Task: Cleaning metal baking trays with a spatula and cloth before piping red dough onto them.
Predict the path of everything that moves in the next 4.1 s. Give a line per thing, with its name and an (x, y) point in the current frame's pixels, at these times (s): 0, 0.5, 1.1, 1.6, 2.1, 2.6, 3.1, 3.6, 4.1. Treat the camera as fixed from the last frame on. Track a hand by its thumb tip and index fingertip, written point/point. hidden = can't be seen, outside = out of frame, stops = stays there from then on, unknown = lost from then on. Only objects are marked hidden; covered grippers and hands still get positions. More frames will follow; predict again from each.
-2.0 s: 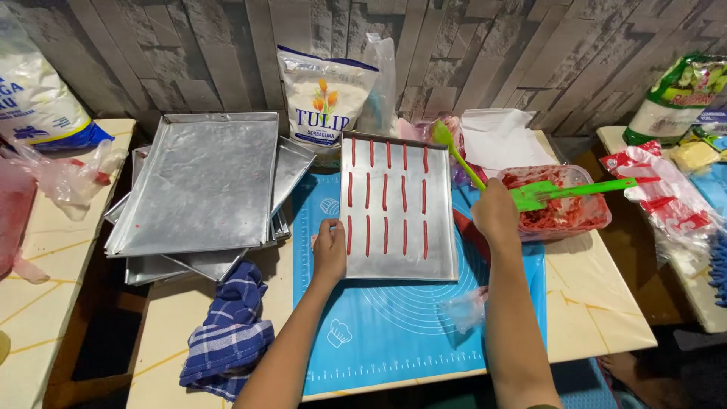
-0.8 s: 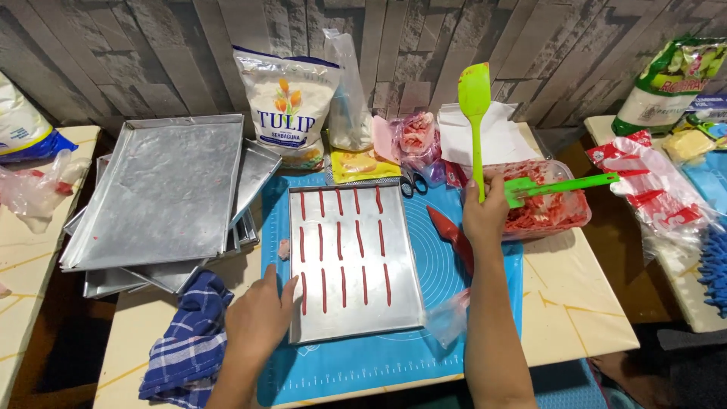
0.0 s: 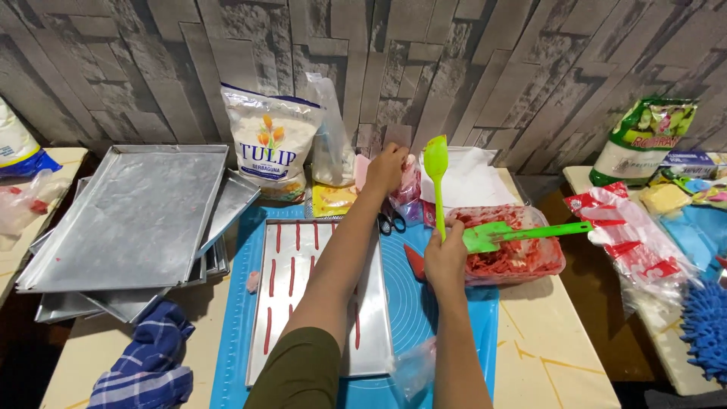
lime green silicone spatula: (437, 185) (437, 181) (428, 180) (411, 199) (416, 186) (431, 183) (411, 192) (414, 183) (421, 195)
crumpled red-stained tissue: hidden (405, 156) (407, 159) (389, 137) (385, 141) (376, 143) (375, 142) stops
left hand: (402, 164)/(406, 163) (406, 159)/(403, 155) (414, 164)/(407, 158) (390, 145)/(384, 139) (386, 150)/(381, 144) (372, 144)/(368, 142) (372, 147)/(367, 145) (384, 153)/(382, 149) (374, 142)/(370, 137)
right hand: (436, 231)/(443, 221) (436, 230)/(440, 216) (436, 231)/(439, 211) (436, 240)/(431, 221) (434, 230)/(432, 210) (448, 236)/(449, 212) (446, 249)/(431, 216) (441, 229)/(436, 210) (448, 237)/(444, 220)

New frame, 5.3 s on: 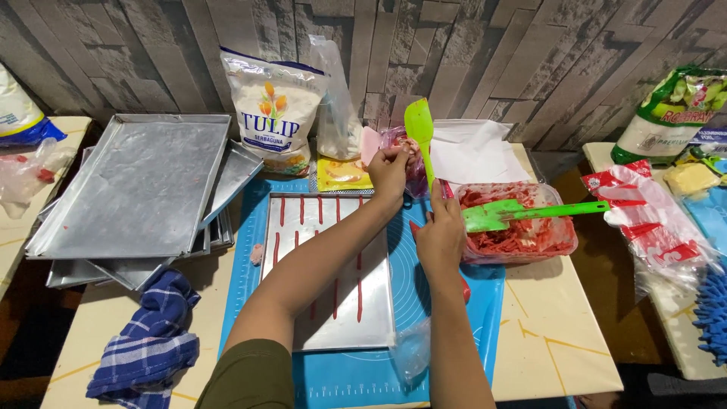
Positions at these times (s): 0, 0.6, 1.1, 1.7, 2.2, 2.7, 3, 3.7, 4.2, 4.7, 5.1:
metal baking tray with red dough strips: (327, 270) (327, 270) (327, 270) (327, 270) (327, 270) (327, 270) (327, 270) (327, 270) (329, 267) (329, 268) (299, 236)
lime green silicone spatula: (426, 151) (427, 167) (469, 157) (478, 136) (425, 148) (402, 172) (397, 172) (410, 176) (400, 191) (413, 222) (404, 264)
crumpled red-stained tissue: (408, 148) (393, 125) (399, 132) hidden hidden hidden hidden hidden hidden hidden hidden
small pink tissue wad: (257, 254) (257, 254) (257, 254) hidden hidden (247, 258) (253, 249) (252, 241) (255, 239) (253, 236) hidden
left hand: (408, 147)/(404, 147) (393, 127)/(388, 127) (401, 139)/(396, 134) (280, 200)/(296, 178) (261, 233)/(259, 224) (252, 261)/(253, 255) (246, 257)/(246, 242) (246, 242)/(240, 227) (264, 250)/(267, 259) (265, 242)/(275, 242) (223, 236)/(237, 225)
right hand: (432, 216)/(437, 183) (448, 227)/(443, 194) (477, 221)/(479, 187) (468, 209)/(469, 177) (396, 218)/(393, 205) (392, 219)/(391, 223) (395, 218)/(394, 208) (417, 221)/(402, 208) (402, 220)/(389, 211) (400, 241)/(400, 231) (395, 293)/(396, 265)

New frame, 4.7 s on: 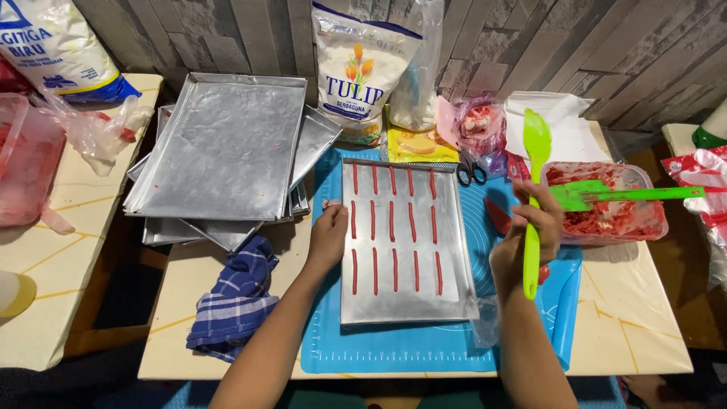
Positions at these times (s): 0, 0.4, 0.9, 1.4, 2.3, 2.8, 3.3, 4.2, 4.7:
metal baking tray with red dough strips: (404, 240) (386, 207) (382, 196) (389, 195) (389, 193) (386, 192) (385, 194) stops
lime green silicone spatula: (534, 198) (522, 240) (457, 286) (455, 287) (454, 284) (473, 282) (480, 281) (490, 283) (505, 276)
left hand: (346, 211)/(350, 211) (314, 203)/(324, 193) (312, 204)/(320, 190) (315, 210)/(322, 195) (314, 211)/(321, 196) (313, 210)/(319, 194) (312, 210)/(320, 196) stops
right hand: (520, 217)/(515, 207) (518, 268)/(506, 240) (454, 314)/(444, 294) (449, 317)/(442, 299) (448, 316)/(444, 299) (477, 316)/(464, 295) (478, 306)/(466, 287) (491, 308)/(479, 289) (502, 301)/(504, 289)

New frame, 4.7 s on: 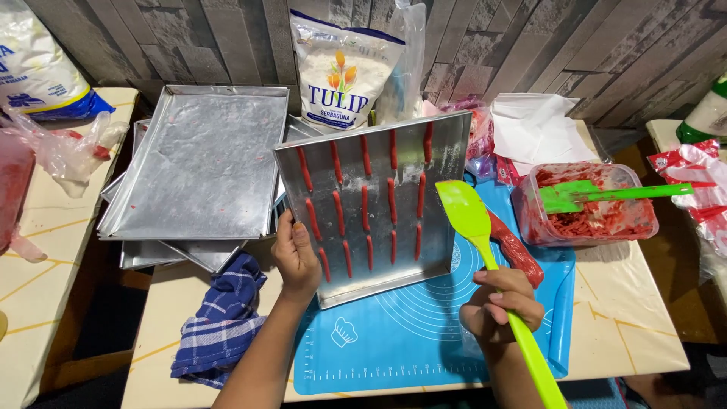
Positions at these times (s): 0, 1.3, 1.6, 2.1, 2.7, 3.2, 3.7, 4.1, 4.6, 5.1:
lime green silicone spatula: (500, 286) (498, 283) (532, 265) (491, 261) (472, 261) (467, 262) (477, 267) (474, 262) (442, 297) (418, 299)
left hand: (300, 227)/(309, 211) (298, 234)/(308, 215) (298, 229)/(307, 210) (299, 224)/(304, 205) (302, 228)/(310, 207) (303, 231)/(310, 210) (303, 227)/(309, 206) (301, 227)/(309, 206) (294, 225)/(298, 205) (294, 223)/(295, 204)
right hand: (497, 313)/(498, 300) (493, 313)/(491, 291) (537, 296)/(537, 278) (488, 274)/(498, 260) (468, 279)/(478, 264) (461, 283)/(472, 267) (480, 293)/(491, 270) (480, 297)/(489, 272) (435, 324)/(444, 304) (407, 321)/(416, 299)

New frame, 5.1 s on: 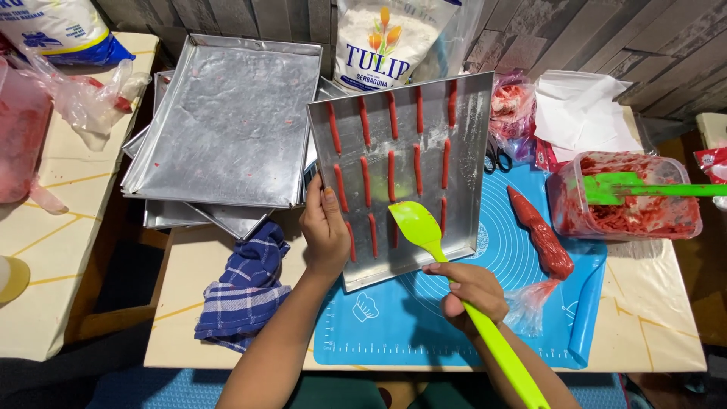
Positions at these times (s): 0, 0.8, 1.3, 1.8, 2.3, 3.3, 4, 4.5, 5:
lime green silicone spatula: (457, 289) (452, 288) (454, 289) (464, 291) (465, 291) (452, 299) (434, 303) stops
right hand: (444, 310)/(453, 288) (439, 311)/(446, 289) (441, 312)/(447, 287) (454, 321)/(456, 296) (452, 310)/(456, 288) (435, 318)/(445, 301) (408, 316)/(424, 302) stops

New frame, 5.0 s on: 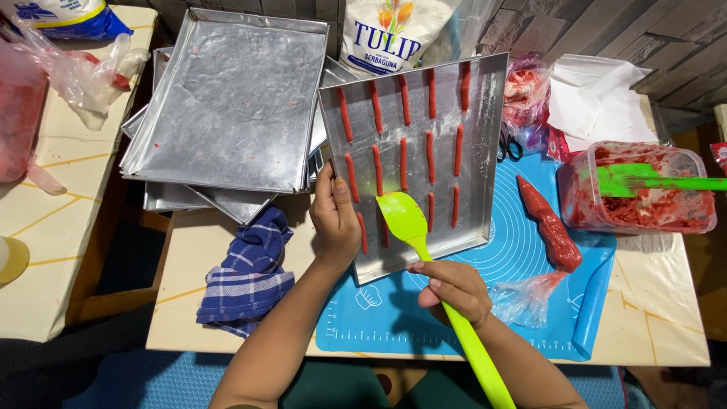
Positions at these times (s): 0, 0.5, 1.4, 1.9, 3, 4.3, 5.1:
metal baking tray with red dough strips: (416, 166) (411, 165) (419, 168) (422, 170) (434, 177) (422, 178) (393, 169)
lime green silicone spatula: (443, 291) (443, 292) (567, 251) (535, 248) (485, 260) (571, 266) (624, 179)
left hand: (339, 188)/(341, 165) (335, 187)/(338, 165) (336, 190)/(341, 167) (337, 188)/(344, 165) (344, 195)/(353, 171) (339, 184)/(345, 161) (317, 168)/(320, 149)
right hand: (414, 305)/(431, 289) (416, 302)/(430, 287) (576, 275)/(565, 247) (536, 269)/(527, 243) (474, 285)/(477, 257) (561, 256)/(563, 256) (618, 162)/(607, 152)

